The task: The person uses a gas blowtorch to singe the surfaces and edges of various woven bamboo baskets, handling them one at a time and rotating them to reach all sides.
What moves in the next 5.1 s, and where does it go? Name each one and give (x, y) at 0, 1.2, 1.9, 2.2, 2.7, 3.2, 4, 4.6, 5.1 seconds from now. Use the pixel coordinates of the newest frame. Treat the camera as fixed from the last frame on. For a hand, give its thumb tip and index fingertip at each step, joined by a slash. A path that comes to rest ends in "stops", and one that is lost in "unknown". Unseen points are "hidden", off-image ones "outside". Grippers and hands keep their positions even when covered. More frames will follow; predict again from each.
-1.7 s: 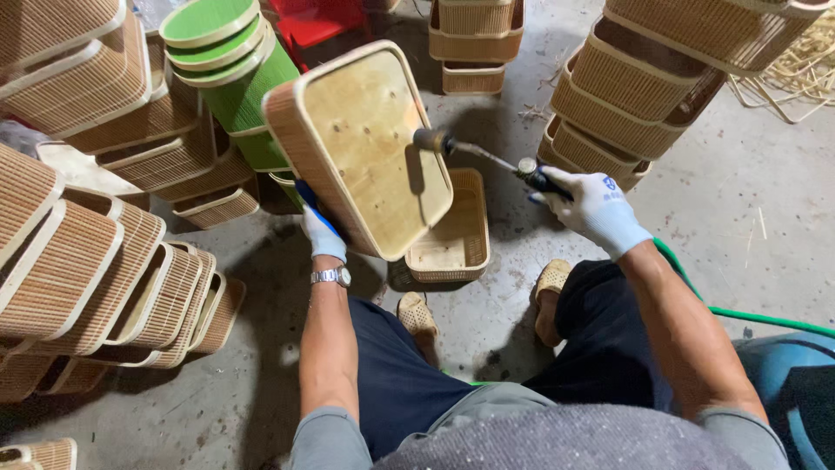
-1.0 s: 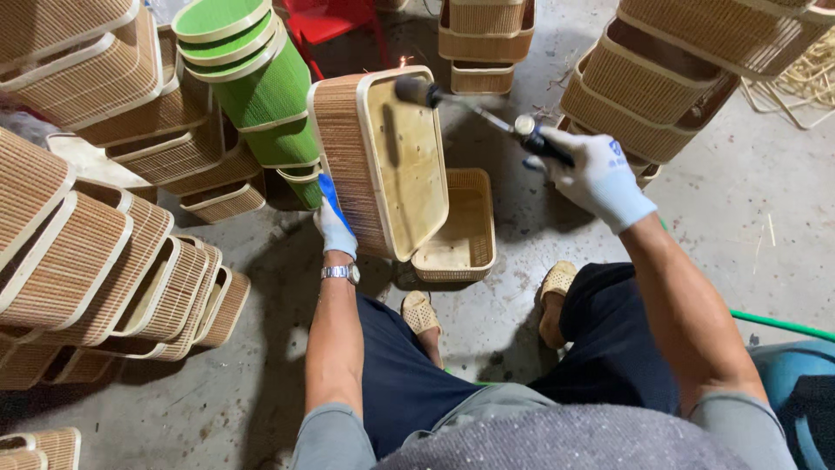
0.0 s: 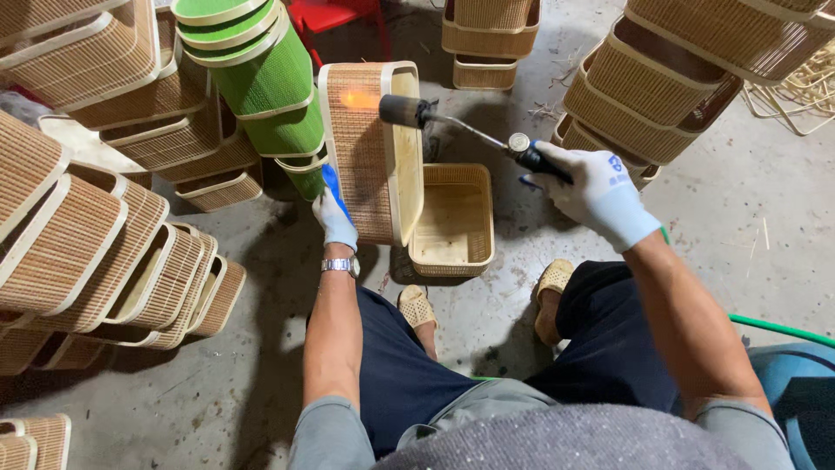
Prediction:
gas blowtorch: (483, 136) (428, 152) (449, 203) (462, 189) (503, 181) (548, 173) (535, 169) (619, 101) (600, 102)
shallow woven bamboo basket: (370, 153) (350, 146) (316, 164) (322, 175) (324, 144) (356, 128) (408, 164) (505, 184) (559, 213)
left hand: (324, 183)/(334, 178) (328, 177)/(343, 186) (294, 188)/(310, 168) (294, 200)/(304, 182) (294, 193)/(307, 179) (299, 180)/(320, 169) (364, 168)/(368, 162) (493, 228)/(482, 224) (540, 225)/(540, 226)
right hand: (529, 180)/(531, 145) (471, 191)/(475, 153) (497, 236)/(497, 203) (507, 223)/(510, 194) (551, 217)/(550, 190) (596, 210)/(593, 192) (604, 208)/(586, 175) (638, 161)/(660, 131) (618, 149)/(635, 123)

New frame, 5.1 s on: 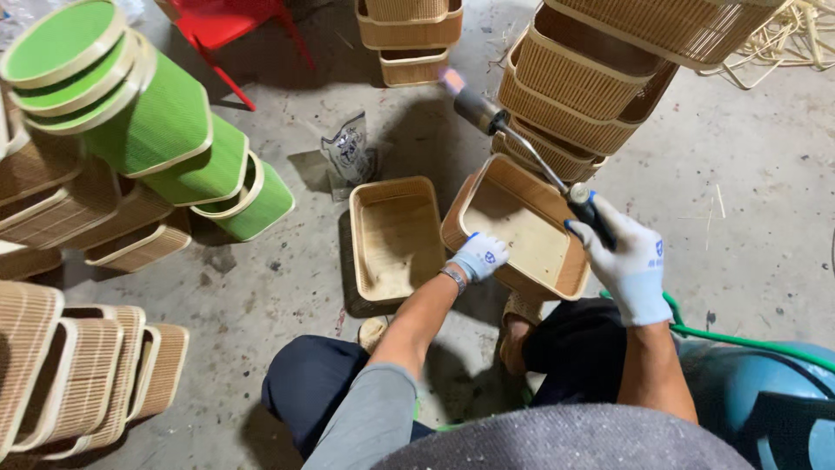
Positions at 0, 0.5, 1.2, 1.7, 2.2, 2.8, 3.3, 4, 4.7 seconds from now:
gas blowtorch: (541, 163) (535, 166) (501, 173) (506, 154) (493, 158) (489, 161) (496, 160) (486, 172) (454, 260)
shallow woven bamboo basket: (519, 226) (496, 219) (496, 219) (496, 219) (496, 219) (496, 219) (474, 204) (411, 164) (411, 164)
deep woven bamboo basket: (397, 239) (397, 239) (368, 227) (362, 183) (321, 162) (329, 241) (329, 241) (325, 239) (323, 247)
printed clear plastic bag: (347, 151) (347, 151) (347, 151) (318, 116) (288, 78) stops
left hand: (498, 259)/(498, 259) (442, 294)/(426, 263) (412, 281)/(403, 279) (411, 222)/(412, 224) (367, 206)/(363, 209) (436, 219)/(411, 204) (424, 209)/(402, 203) (349, 271)/(304, 290) (328, 293)/(354, 279)
right hand: (569, 223)/(586, 190) (563, 220)/(581, 192) (539, 225)/(551, 196) (538, 208)/(551, 179) (530, 204)/(541, 175) (522, 207)/(533, 178) (529, 206)/(539, 178) (518, 218)/(531, 192) (481, 283)/(484, 264)

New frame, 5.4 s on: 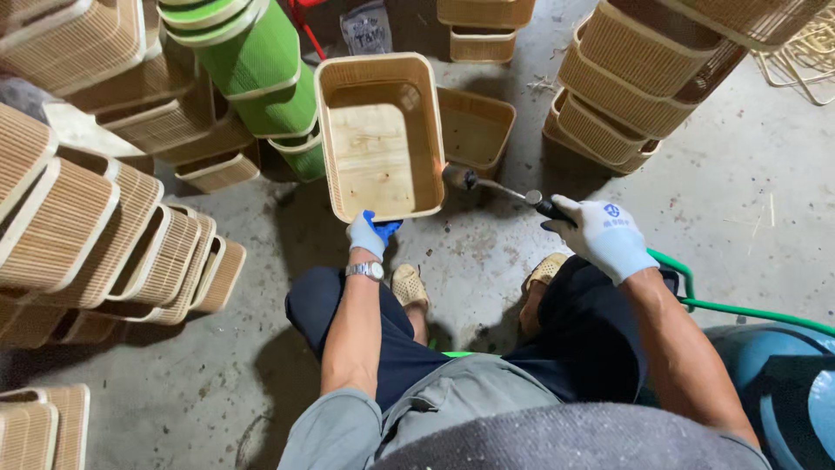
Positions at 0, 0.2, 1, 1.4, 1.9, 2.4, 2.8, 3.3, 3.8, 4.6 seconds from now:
gas blowtorch: (511, 193) (522, 185) (571, 149) (551, 132) (473, 155) (483, 152) (483, 163) (482, 167) (507, 185) (513, 184)
deep woven bamboo basket: (380, 137) (396, 141) (423, 159) (432, 171) (435, 172) (426, 178) (407, 176) (430, 218) (373, 187) (429, 190)
left hand: (369, 206)/(373, 199) (369, 212)/(371, 204) (367, 209)/(369, 212) (372, 212)/(374, 213) (377, 211)/(378, 215) (376, 211)/(375, 219) (359, 196)/(338, 187) (368, 196)/(360, 174) (376, 168)/(359, 156) (392, 175)/(389, 197)
right hand: (545, 226)/(552, 207) (556, 217)/(561, 199) (605, 192)/(612, 174) (583, 172)/(588, 153) (517, 189)/(513, 165) (521, 186)/(526, 162) (535, 195)/(523, 169) (536, 198)/(527, 175) (564, 223)/(552, 194) (559, 220)/(560, 192)

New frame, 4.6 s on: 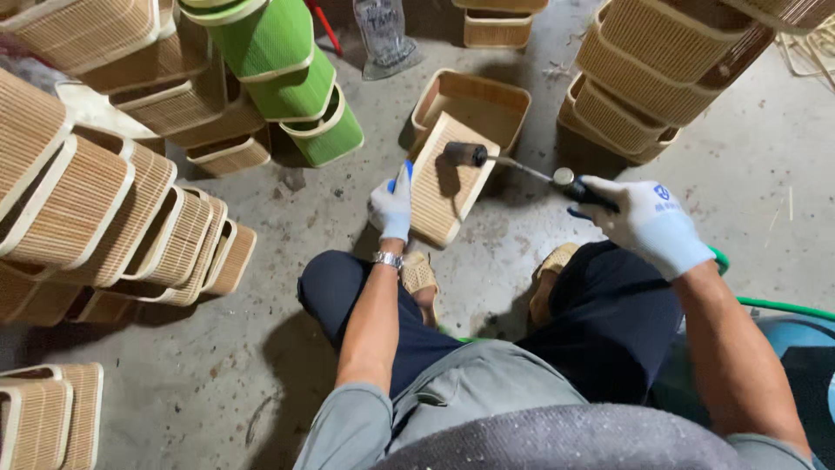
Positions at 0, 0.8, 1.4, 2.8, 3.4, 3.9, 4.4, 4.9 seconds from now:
gas blowtorch: (532, 172) (579, 149) (609, 135) (622, 115) (603, 111) (578, 134) (561, 141) (525, 181)
deep woven bamboo basket: (444, 179) (415, 178) (390, 173) (349, 83) (352, 86) (354, 85) (349, 87) (346, 92)
left hand: (406, 164)/(402, 187) (322, 156)/(328, 180) (273, 174)/(288, 173) (287, 173)/(307, 152) (311, 179)/(328, 159) (304, 169)/(321, 144) (293, 170)/(308, 150) (288, 165)/(305, 154)
right hand: (581, 209)/(582, 180) (642, 193)/(631, 157) (670, 181)/(669, 148) (662, 173)/(668, 141) (637, 171)/(647, 142) (620, 187)/(630, 157) (599, 191)/(609, 156) (572, 228)/(575, 188)

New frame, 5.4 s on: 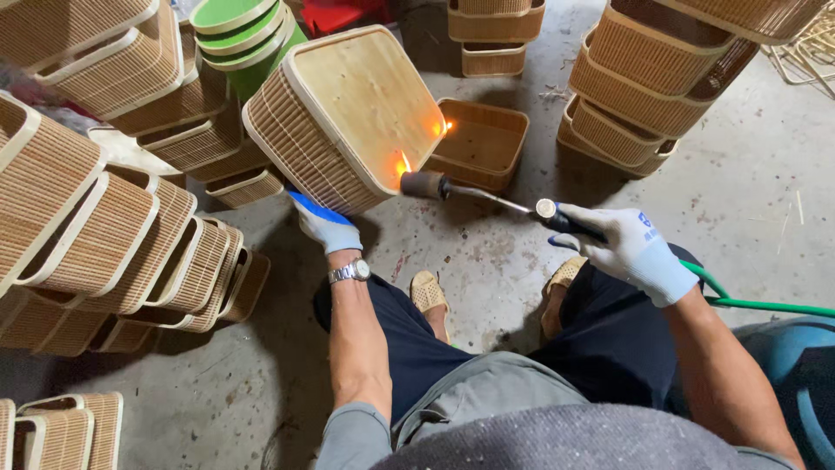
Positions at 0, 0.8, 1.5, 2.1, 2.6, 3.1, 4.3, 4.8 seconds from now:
gas blowtorch: (506, 204) (532, 143) (514, 102) (529, 133) (504, 185) (530, 136) (582, 112) (502, 157)
deep woven bamboo basket: (344, 120) (350, 124) (380, 149) (374, 163) (366, 140) (355, 156) (348, 103) (379, 149)
left hand: (290, 194)/(305, 180) (286, 203)/(301, 190) (310, 196)/(320, 182) (289, 196)/(296, 181) (292, 172)/(310, 166) (288, 154)/(307, 181) (311, 195)/(329, 168) (327, 179)/(347, 155)
right hand: (573, 239)/(555, 199) (574, 182)/(577, 160) (566, 152)/(564, 112) (585, 178)/(583, 143) (582, 218)/(556, 179) (610, 172)/(590, 135) (641, 158)/(643, 125) (553, 200)/(552, 166)

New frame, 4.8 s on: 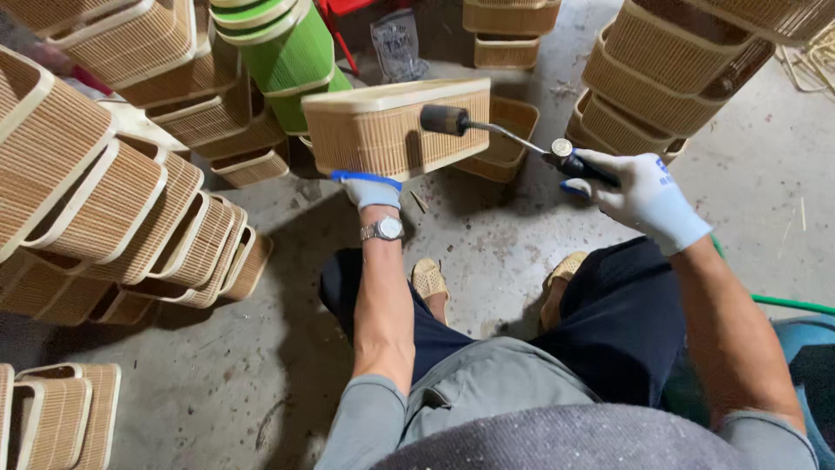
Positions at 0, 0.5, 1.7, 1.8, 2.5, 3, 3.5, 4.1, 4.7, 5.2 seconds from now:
gas blowtorch: (522, 142) (536, 141) (559, 91) (558, 82) (556, 83) (548, 78) (540, 91) (552, 103) (562, 97) (554, 105)
deep woven bamboo basket: (397, 128) (380, 121) (457, 95) (471, 80) (473, 56) (475, 59) (481, 78) stops
large woven bamboo basket: (44, 141) (44, 141) (44, 141) (44, 141) (44, 141) (44, 141) (44, 141) (44, 141) (24, 131) (202, 76)
left hand: (339, 158)/(360, 136) (320, 132)/(335, 117) (449, 177)/(445, 170) (453, 168)/(451, 162) (459, 135)/(435, 135) (471, 126)/(458, 135) (397, 142)/(387, 150) (35, 192)/outside (39, 209)/(8, 211) (253, 171)/(233, 169)
right hand: (572, 189)/(572, 155) (591, 185)/(590, 151) (589, 136)/(603, 112) (584, 126)/(598, 98) (577, 118)/(590, 98) (569, 114)/(583, 92) (568, 134)/(583, 116) (577, 138)/(584, 132) (594, 137)/(607, 120) (587, 153)/(601, 122)

